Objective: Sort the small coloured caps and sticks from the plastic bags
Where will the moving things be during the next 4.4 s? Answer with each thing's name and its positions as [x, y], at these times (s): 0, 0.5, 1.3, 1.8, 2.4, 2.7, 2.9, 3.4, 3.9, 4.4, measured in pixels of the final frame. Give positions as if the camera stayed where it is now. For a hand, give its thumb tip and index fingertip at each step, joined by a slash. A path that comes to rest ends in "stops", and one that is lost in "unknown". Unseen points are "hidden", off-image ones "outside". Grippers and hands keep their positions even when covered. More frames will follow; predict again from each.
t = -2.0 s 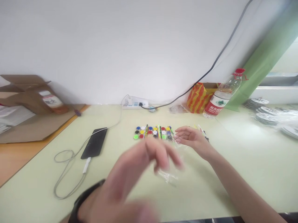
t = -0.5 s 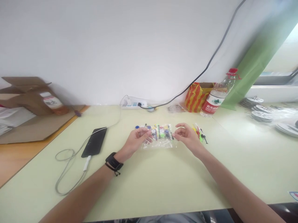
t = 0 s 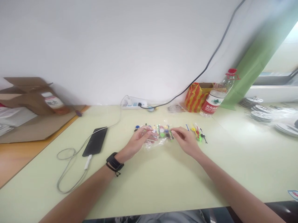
clear plastic bag: [157, 136] [158, 138] [162, 140] [159, 134] [158, 134] [155, 138] [155, 138] [157, 138] [162, 140] [163, 143]
blue cap with stick: [188, 128] [188, 128] [188, 128] [188, 128] [188, 128] [188, 126] [188, 125] [165, 134] [152, 145] [151, 150]
yellow cap with stick: [194, 129] [194, 129] [194, 129] [194, 129] [194, 129] [194, 129] [194, 129] [194, 127] [194, 125] [194, 123]
left hand: [152, 132]/[153, 132] [153, 133]/[156, 131] [153, 133]/[163, 136] [165, 149]/[163, 122] [161, 149]/[158, 124] [160, 152]/[159, 130] [160, 153]/[160, 132] [161, 150]/[163, 135] [161, 155]/[164, 137] [161, 154]/[162, 132]
right hand: [173, 133]/[170, 133] [171, 137]/[169, 134] [175, 152]/[160, 140] [171, 127]/[157, 132] [184, 122]/[185, 122] [189, 128]/[187, 127] [189, 119]/[187, 117] [171, 126]/[170, 125] [193, 126]/[193, 126] [193, 119]/[190, 114]

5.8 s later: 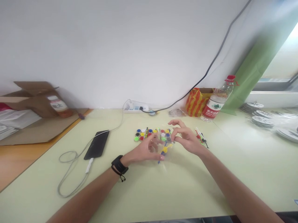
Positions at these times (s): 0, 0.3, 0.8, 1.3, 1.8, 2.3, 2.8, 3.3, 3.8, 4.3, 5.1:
clear plastic bag: [163, 151] [164, 149] [164, 149] [162, 147] [161, 145] [160, 145] [161, 145] [163, 147] [163, 148] [164, 148] [163, 145]
yellow cap with stick: [165, 149] [168, 148] [165, 146] [162, 147] [159, 147] [158, 147] [158, 149] [158, 151] [156, 145] [160, 149] [158, 146]
red and white caps with sticks: [198, 136] [199, 136] [199, 136] [202, 133] [177, 116] [163, 133] [165, 149] [165, 151] [165, 150] [168, 151] [166, 148]
green cap with stick: [201, 144] [201, 144] [201, 144] [201, 144] [201, 144] [201, 144] [201, 144] [201, 144] [201, 144] [189, 140] [166, 132]
left hand: [165, 160]/[164, 136] [167, 159]/[166, 150] [169, 159]/[166, 145] [169, 157]/[166, 143] [168, 155]/[166, 142] [168, 153]/[165, 143] [169, 156]/[168, 146] [169, 158]/[169, 144] [166, 151]/[166, 141] [169, 156]/[169, 147] [167, 156]/[164, 142]
right hand: [172, 138]/[173, 144] [186, 123]/[183, 120] [199, 133]/[197, 131] [203, 129]/[202, 128] [182, 108]/[185, 106] [165, 128]/[167, 133] [165, 129]/[163, 133] [188, 125]/[187, 125] [196, 142]/[192, 139] unknown

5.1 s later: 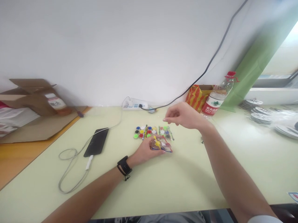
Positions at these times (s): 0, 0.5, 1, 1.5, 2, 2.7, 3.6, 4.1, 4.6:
clear plastic bag: [162, 142] [160, 135] [158, 137] [160, 139] [160, 139] [154, 134] [163, 142] [163, 139] [160, 142]
yellow cap with stick: [157, 143] [154, 140] [153, 140] [156, 142] [155, 143] [152, 137] [157, 143] stops
red and white caps with sticks: [165, 145] [162, 137] [161, 139] [163, 142] [163, 141] [157, 136] [168, 144] [166, 144] [165, 146]
green cap with stick: [165, 128] [157, 130] [156, 136] [158, 138] [157, 137] [151, 129] [163, 141] [160, 139] [160, 139]
black cap with stick: [204, 138] [204, 138] [204, 138] [204, 138] [204, 138] [204, 138] [204, 138] [204, 138] [199, 119]
left hand: [166, 153]/[164, 139] [164, 146]/[161, 135] [163, 145]/[161, 136] [165, 147]/[163, 138] [165, 146]/[164, 139] [159, 140]/[154, 135] [165, 147]/[164, 139] [162, 144]/[162, 135] [166, 152]/[161, 133]
right hand: [163, 121]/[168, 123] [162, 121]/[162, 121] [160, 124]/[163, 130] [153, 132]/[166, 140] [151, 132]/[159, 140] [150, 118]/[161, 130] [162, 138]/[169, 140] [205, 136]/[200, 132] [197, 123]/[200, 122]

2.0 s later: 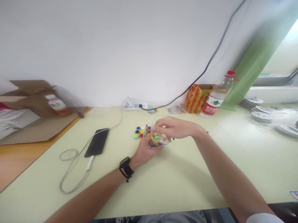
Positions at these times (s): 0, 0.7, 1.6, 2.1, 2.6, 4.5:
clear plastic bag: [160, 139] [154, 134] [163, 142] [163, 139] [160, 142] [156, 136]
yellow cap with stick: [155, 142] [152, 137] [157, 143] [155, 142] [156, 143] [152, 140]
red and white caps with sticks: [163, 141] [157, 136] [168, 144] [166, 144] [165, 146] [161, 139]
green cap with stick: [157, 138] [151, 129] [163, 141] [160, 139] [160, 139] hidden
black cap with stick: [204, 137] [204, 137] [204, 137] [204, 137] [199, 119] [158, 130]
left hand: [165, 146]/[164, 139] [159, 139]/[154, 135] [165, 147]/[164, 138] [162, 144]/[162, 135] [166, 151]/[161, 133] [161, 143]/[156, 130]
right hand: [151, 132]/[159, 140] [150, 118]/[161, 130] [162, 138]/[168, 140] [205, 135]/[200, 131] [196, 123]/[200, 121] [160, 124]/[165, 132]

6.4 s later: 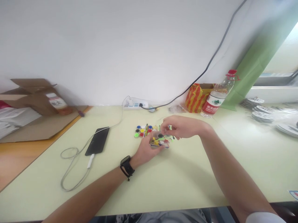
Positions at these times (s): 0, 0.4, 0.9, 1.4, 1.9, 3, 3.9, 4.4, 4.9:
clear plastic bag: [160, 139] [160, 139] [160, 138] [159, 139] [161, 141] [162, 155] [162, 153] [161, 152] [160, 155]
yellow cap with stick: [156, 142] [155, 141] [156, 141] [155, 141] [156, 143] [157, 157] [156, 155] [157, 156] [154, 158]
red and white caps with sticks: [165, 142] [164, 142] [164, 142] [164, 142] [167, 144] [168, 158] [166, 158] stops
green cap with stick: [161, 139] [161, 138] [161, 136] [161, 137] [162, 139] [162, 151] [160, 150] [161, 151] [159, 153]
black cap with stick: [160, 136] [163, 132] [169, 127] [167, 131] hidden [168, 150] [166, 149] [165, 148] [164, 151]
left hand: [165, 146]/[163, 134] [164, 146]/[161, 133] [165, 145]/[162, 134] [165, 146]/[162, 135] [167, 147]/[167, 137] [166, 145]/[168, 140] [164, 143]/[162, 142] [163, 146]/[157, 146] [160, 143]/[158, 143]
right hand: [170, 134]/[166, 137] [170, 136]/[169, 138] [173, 123]/[167, 126] [174, 126]/[169, 130] [164, 130]/[162, 134] [168, 140]/[164, 140] [168, 135]/[167, 124] [164, 136]/[165, 137] [162, 138]/[163, 140]

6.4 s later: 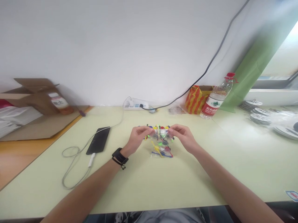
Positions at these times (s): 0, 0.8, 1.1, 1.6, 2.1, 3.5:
left hand: [152, 131]/[154, 132] [153, 131]/[154, 130] [154, 132]/[154, 130] [155, 133]/[155, 132] [155, 133]/[154, 132] [158, 138]/[157, 135]

